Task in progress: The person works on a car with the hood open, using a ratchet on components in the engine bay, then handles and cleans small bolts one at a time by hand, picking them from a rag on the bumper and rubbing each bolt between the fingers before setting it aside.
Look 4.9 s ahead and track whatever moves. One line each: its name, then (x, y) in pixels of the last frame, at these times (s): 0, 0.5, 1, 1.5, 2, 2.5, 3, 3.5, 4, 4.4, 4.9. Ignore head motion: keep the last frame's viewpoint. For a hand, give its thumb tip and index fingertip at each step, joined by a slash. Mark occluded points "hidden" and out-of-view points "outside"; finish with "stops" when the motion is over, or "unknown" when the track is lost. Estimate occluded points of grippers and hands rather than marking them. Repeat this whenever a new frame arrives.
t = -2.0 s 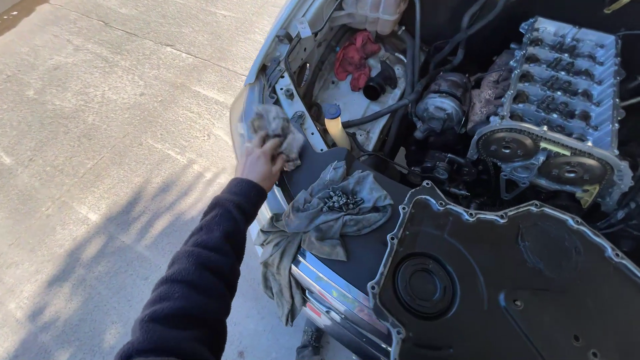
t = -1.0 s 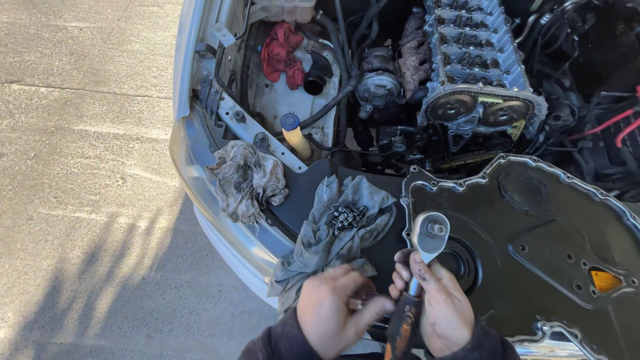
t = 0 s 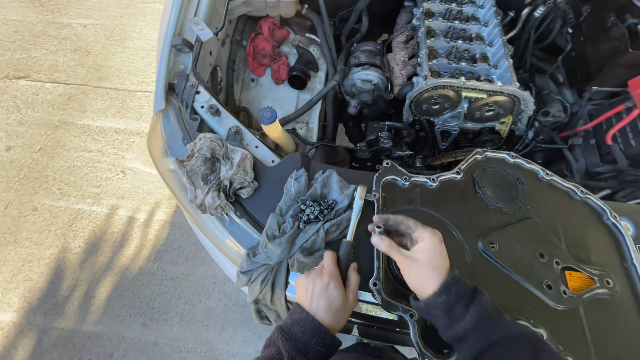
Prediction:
small chrome socket: (379, 229) (348, 227) (349, 233) (350, 234) (349, 239) (348, 244) stops
small flanged bolt: hidden hidden hidden hidden (302, 261) outside outside outside outside outside outside
left hand: (351, 265)/(336, 270) (360, 271)/(344, 259) (304, 230)/(295, 231) (303, 242)/(301, 230) (309, 291)/(294, 265) outside outside outside outside outside outside
right hand: (377, 243)/(376, 222) (344, 237)/(346, 225) (350, 240)/(349, 226) (343, 242)/(342, 227) (315, 261)/(310, 258) (233, 333)/(233, 336) outside outside outside outside outside

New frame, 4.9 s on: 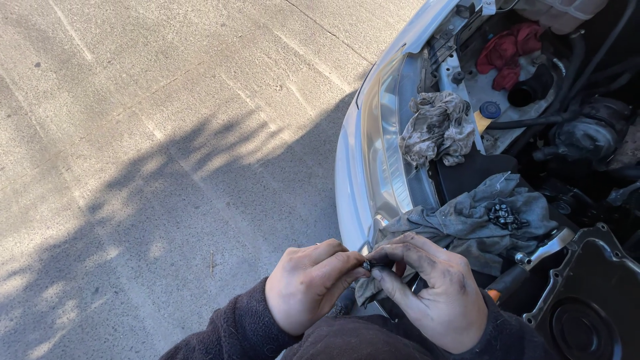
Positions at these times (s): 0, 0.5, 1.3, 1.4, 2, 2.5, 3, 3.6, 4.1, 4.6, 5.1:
small flanged bolt: (368, 264) (368, 273) (408, 278) (431, 283) outside outside outside outside outside outside outside
left hand: (361, 272)/(362, 259) (359, 283)/(360, 271) (396, 276)/(401, 266) (419, 284)/(431, 272) outside outside outside outside outside outside outside
right hand: (378, 279)/(371, 257) (388, 254)/(389, 237) (410, 298)/(409, 266) (424, 302)/(429, 276) outside outside outside outside outside outside outside

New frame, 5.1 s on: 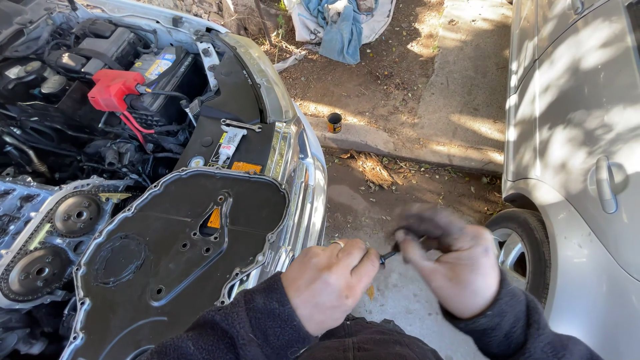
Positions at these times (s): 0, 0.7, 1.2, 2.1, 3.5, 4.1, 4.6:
small flanged bolt: (386, 257) (389, 271) (388, 271) (394, 277) (403, 278) (396, 279) (395, 280)
left hand: (365, 272)/(371, 253) (377, 286)/(378, 271) (367, 285)/(376, 265) (374, 290)/(382, 270) (390, 292)/(388, 287) (389, 288)/(388, 299) (387, 295)/(385, 288)
right hand: (402, 242)/(400, 217) (398, 271)/(394, 271) (399, 278)/(400, 279) (403, 290)/(395, 270) (412, 271)/(401, 251) (405, 298)/(403, 279) (408, 291)/(400, 276)

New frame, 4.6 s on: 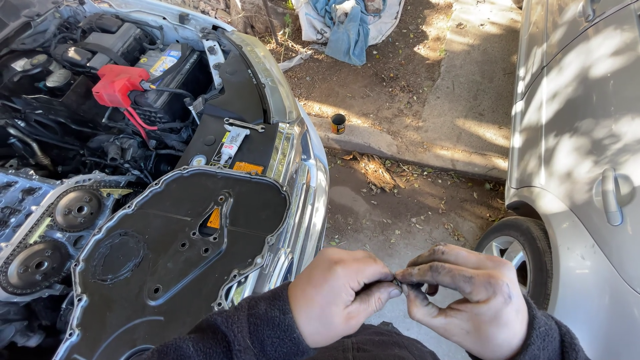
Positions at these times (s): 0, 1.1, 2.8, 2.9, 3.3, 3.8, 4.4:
left hand: (390, 296)/(389, 290) outside outside outside outside outside outside
right hand: (412, 294)/(404, 278) (338, 336)/(343, 340) unknown

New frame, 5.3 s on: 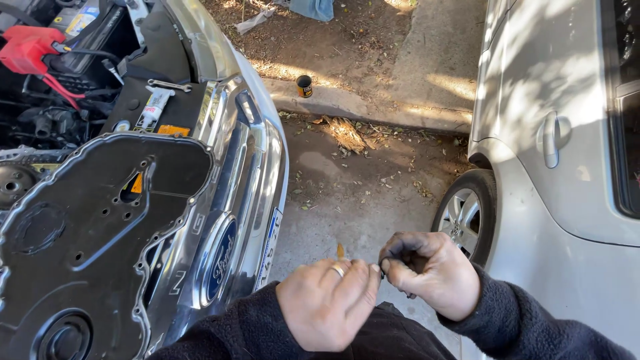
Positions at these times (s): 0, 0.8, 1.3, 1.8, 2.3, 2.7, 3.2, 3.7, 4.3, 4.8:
small flanged bolt: (383, 271) (383, 259) (389, 263) (394, 271) (396, 274) (392, 274) (394, 279) (392, 279) (394, 276) (385, 276)
left hand: (367, 282)/(371, 263) (378, 272)/(378, 261) (381, 277)/(383, 271) (379, 277)/(383, 262) (377, 282)/(381, 266) (377, 280)/(381, 266) (383, 290)/(383, 271) (374, 290)/(381, 267) (372, 282)/(373, 260) (384, 291)/(376, 275)
right hand: (392, 270)/(386, 270) (394, 272)/(385, 258) (395, 275)/(397, 257) (404, 278)/(397, 272) (419, 239)/(414, 231) (399, 285)/(396, 274) (403, 289)/(401, 271) (403, 291)/(402, 279) (410, 257)/(394, 251) (399, 282)/(399, 276)

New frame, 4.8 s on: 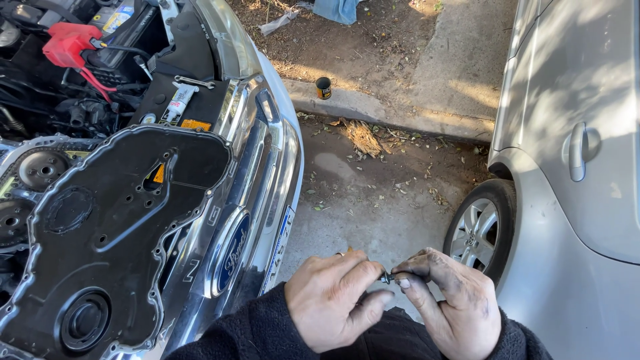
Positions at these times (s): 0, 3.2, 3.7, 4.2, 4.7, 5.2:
small flanged bolt: hidden hidden hidden hidden (227, 354) (379, 267)
left hand: (385, 292)/(377, 276) outside outside outside outside (366, 275)/(367, 268)

